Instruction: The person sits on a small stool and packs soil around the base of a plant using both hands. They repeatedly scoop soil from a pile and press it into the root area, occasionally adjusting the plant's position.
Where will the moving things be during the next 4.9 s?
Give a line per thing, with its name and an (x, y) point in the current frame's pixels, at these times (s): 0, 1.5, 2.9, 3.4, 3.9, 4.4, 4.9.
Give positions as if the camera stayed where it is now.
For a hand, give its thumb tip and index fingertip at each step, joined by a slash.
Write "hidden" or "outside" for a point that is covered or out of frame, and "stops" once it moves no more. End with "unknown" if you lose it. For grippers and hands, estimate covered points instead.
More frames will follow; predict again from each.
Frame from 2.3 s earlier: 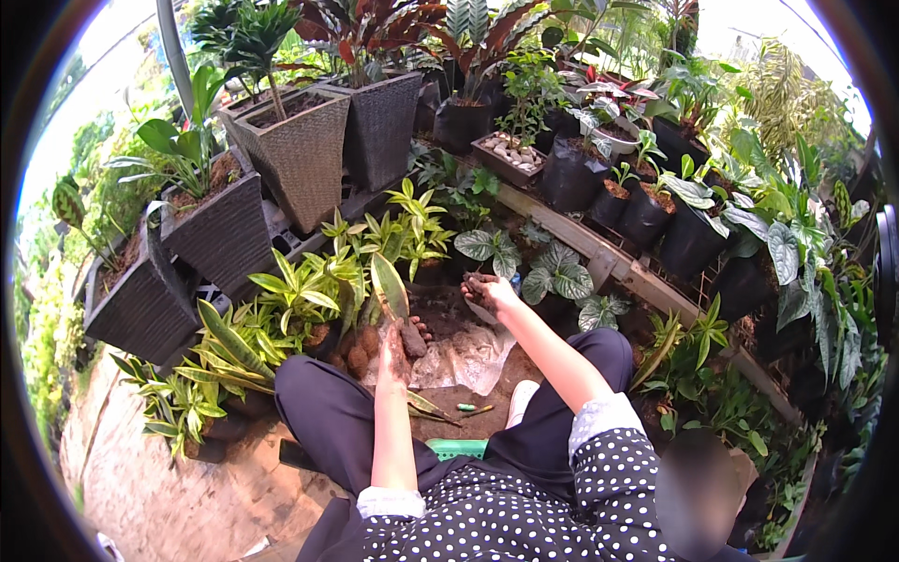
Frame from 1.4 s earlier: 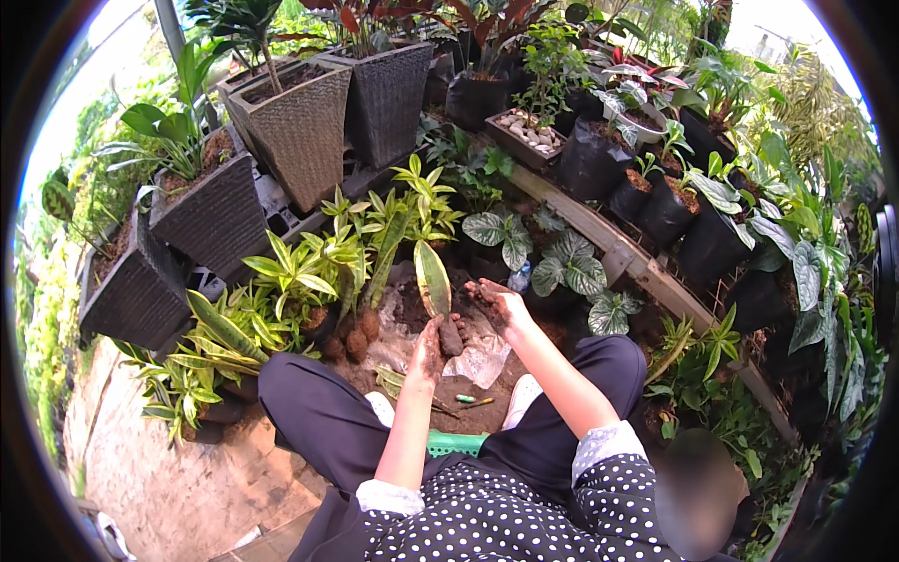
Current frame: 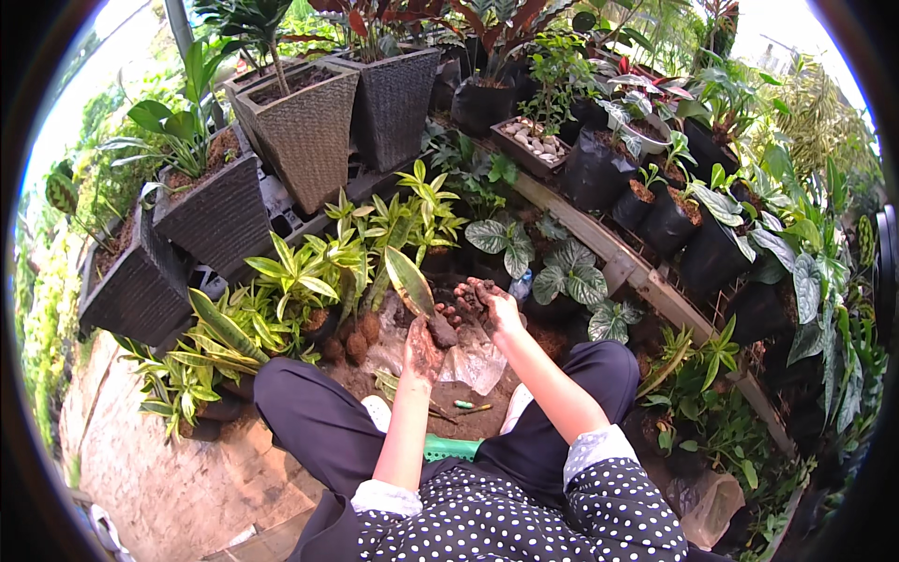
snake plant cutting with soil ball: (419, 298) (419, 267) (436, 281) (416, 300) (415, 300) (430, 297) (431, 287)
left hand: (421, 313)/(440, 305) (427, 273)/(449, 263) (437, 287)/(463, 272) (428, 295)/(456, 291) (422, 308)/(453, 295) (439, 311)/(465, 301) (429, 293)/(451, 278)
right hand: (480, 283)/(471, 280) (433, 305)/(436, 271) (446, 324)/(440, 298) (455, 334)/(457, 300) (429, 340)/(427, 313) (432, 340)/(426, 314) (431, 334)/(440, 300)

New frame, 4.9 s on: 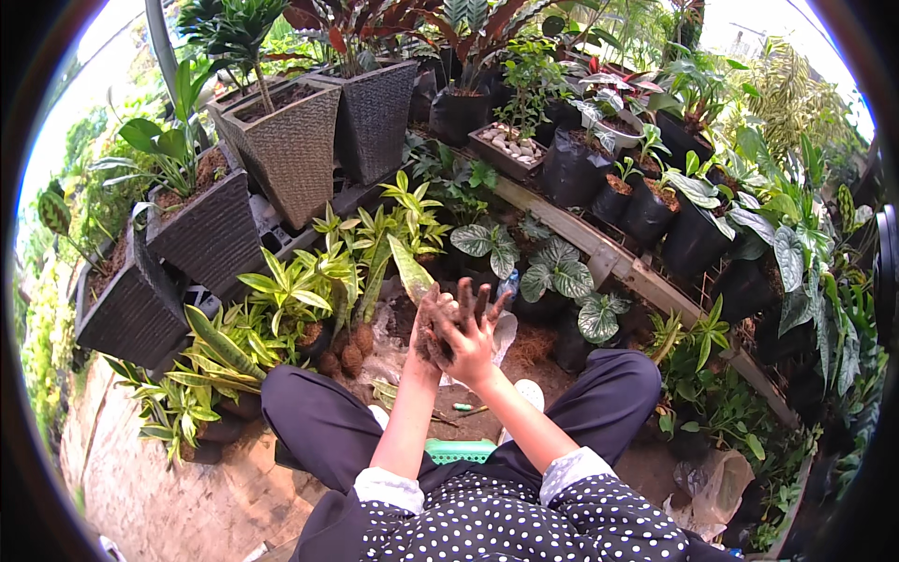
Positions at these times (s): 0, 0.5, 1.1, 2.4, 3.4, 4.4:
snake plant cutting with soil ball: (420, 288) (398, 261) (439, 293) (434, 319) (382, 302) (378, 321)
left hand: (418, 296)/(438, 279) (412, 256)/(442, 250) (412, 314)/(431, 296) (425, 332)/(447, 327) (394, 311)/(400, 317) (390, 328)/(387, 330)
right hand: (424, 333)/(431, 297) (439, 279)/(459, 238) (456, 316)/(442, 305) (464, 336)/(475, 309) (454, 327)/(455, 331) (418, 340)/(409, 334)

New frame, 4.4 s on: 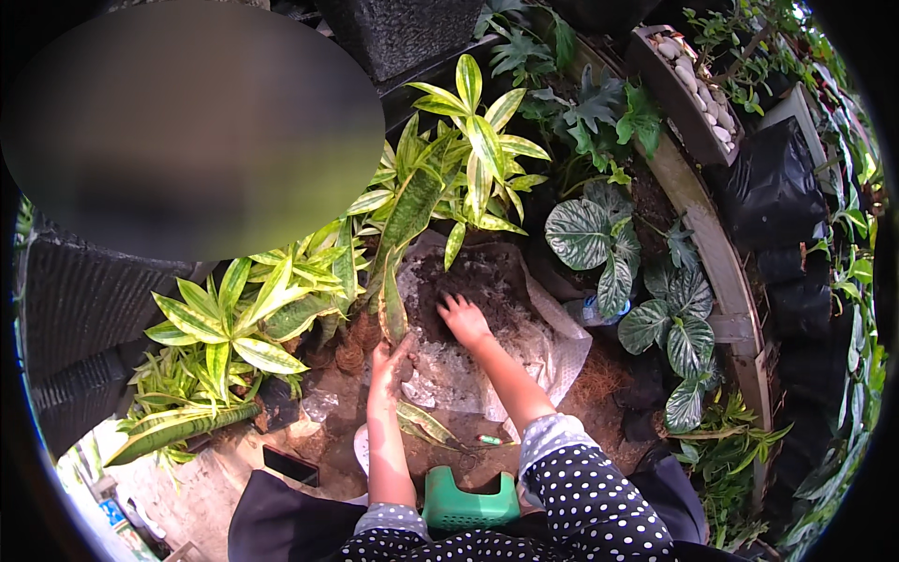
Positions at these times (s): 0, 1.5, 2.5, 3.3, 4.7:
snake plant cutting with soil ball: (393, 318) (408, 306) (417, 453) (400, 461) (445, 432)
clump of dark soil: hidden (485, 318) (538, 340) (539, 340) (526, 334)
left hand: (412, 338)/(407, 333) (429, 326)/(429, 326) (448, 473)/(453, 453) (419, 476)/(438, 456) (471, 443)/(483, 435)
right hand: (450, 318)/(438, 303) (496, 308)/(484, 301) (543, 328)/(537, 311) (531, 336)/(532, 327) (520, 326)/(511, 305)

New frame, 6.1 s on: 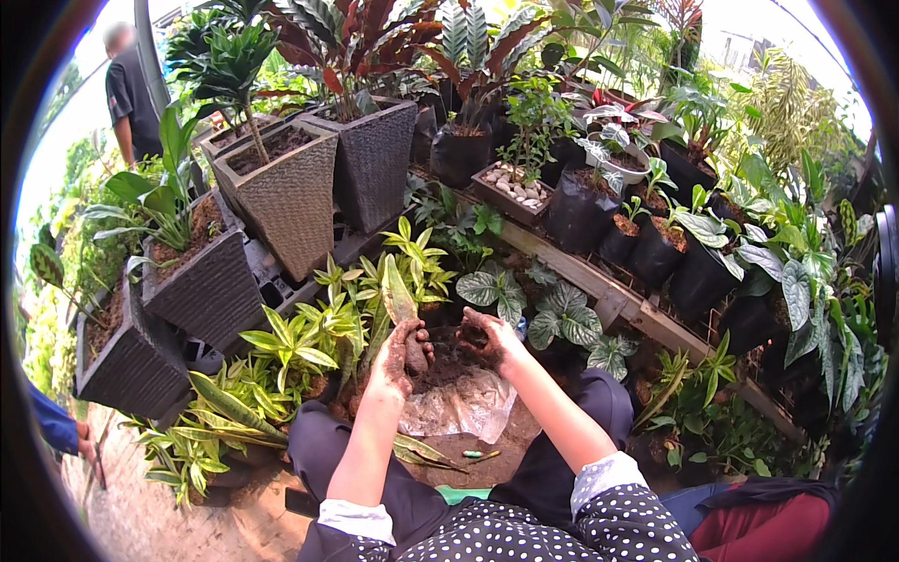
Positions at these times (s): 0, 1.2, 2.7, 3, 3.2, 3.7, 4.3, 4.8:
snake plant cutting with soil ball: (403, 312) (407, 312) (415, 309) (421, 309) (422, 308) (414, 308) stops
left hand: (413, 320)/(418, 323) (416, 319)/(423, 324) (422, 312)/(431, 319) (427, 312)/(436, 319) (429, 312)/(437, 318) (418, 313)/(429, 318) stops

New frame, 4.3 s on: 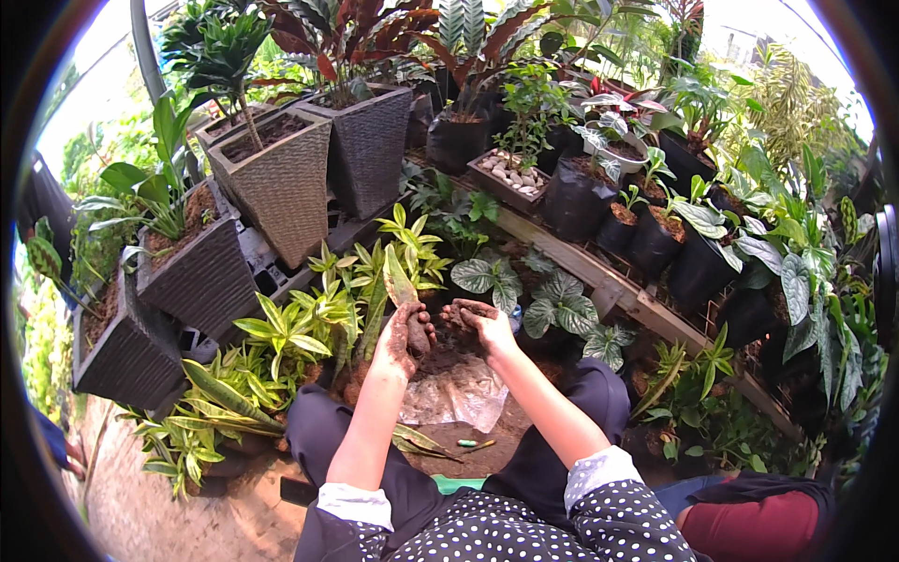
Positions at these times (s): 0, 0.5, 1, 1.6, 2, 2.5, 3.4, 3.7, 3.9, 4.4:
clump of dark soil: (459, 318) (453, 324) (453, 327) (446, 322) (450, 321) (450, 323) (455, 312) (466, 312) (471, 308) (469, 302)
left hand: (411, 302)/(419, 306) (414, 303)/(419, 308) (414, 303)/(419, 307) (408, 301)/(418, 305) (407, 302)/(417, 306) (407, 301)/(416, 304) (404, 301)/(414, 306) (389, 293)/(416, 298) (386, 289)/(422, 287) (396, 289)/(431, 278)
right hand: (460, 307)/(455, 301) (458, 310)/(449, 305) (464, 304)/(442, 310) (457, 306)/(441, 304) (451, 314)/(442, 305) (453, 310)/(445, 304) (451, 313)/(451, 295) (453, 309)/(455, 299) (460, 299)/(459, 289) (486, 292)/(471, 280)

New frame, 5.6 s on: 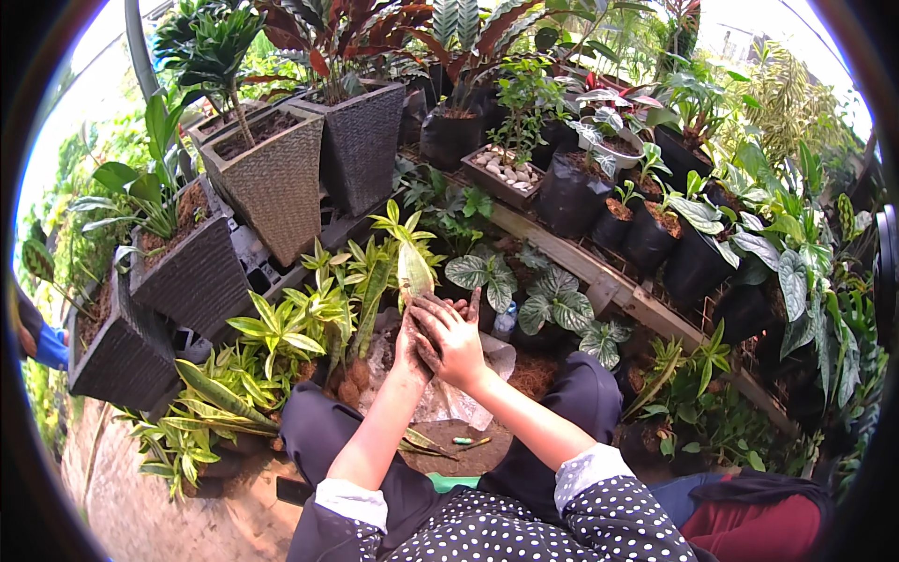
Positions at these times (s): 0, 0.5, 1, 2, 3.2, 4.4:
snake plant cutting with soil ball: (416, 287) (423, 284) (424, 286) (416, 300) (414, 301) (420, 310)
left hand: (413, 313)/(430, 303) (412, 302)/(436, 298) (418, 286)/(462, 280) (411, 286)/(453, 278) (403, 283)/(436, 272) (448, 297)/(463, 279)
right hand: (416, 337)/(416, 308) (431, 334)/(428, 310) (424, 331)/(426, 304) (444, 324)/(443, 292) (493, 272)/(471, 282) (492, 280)/(471, 285)

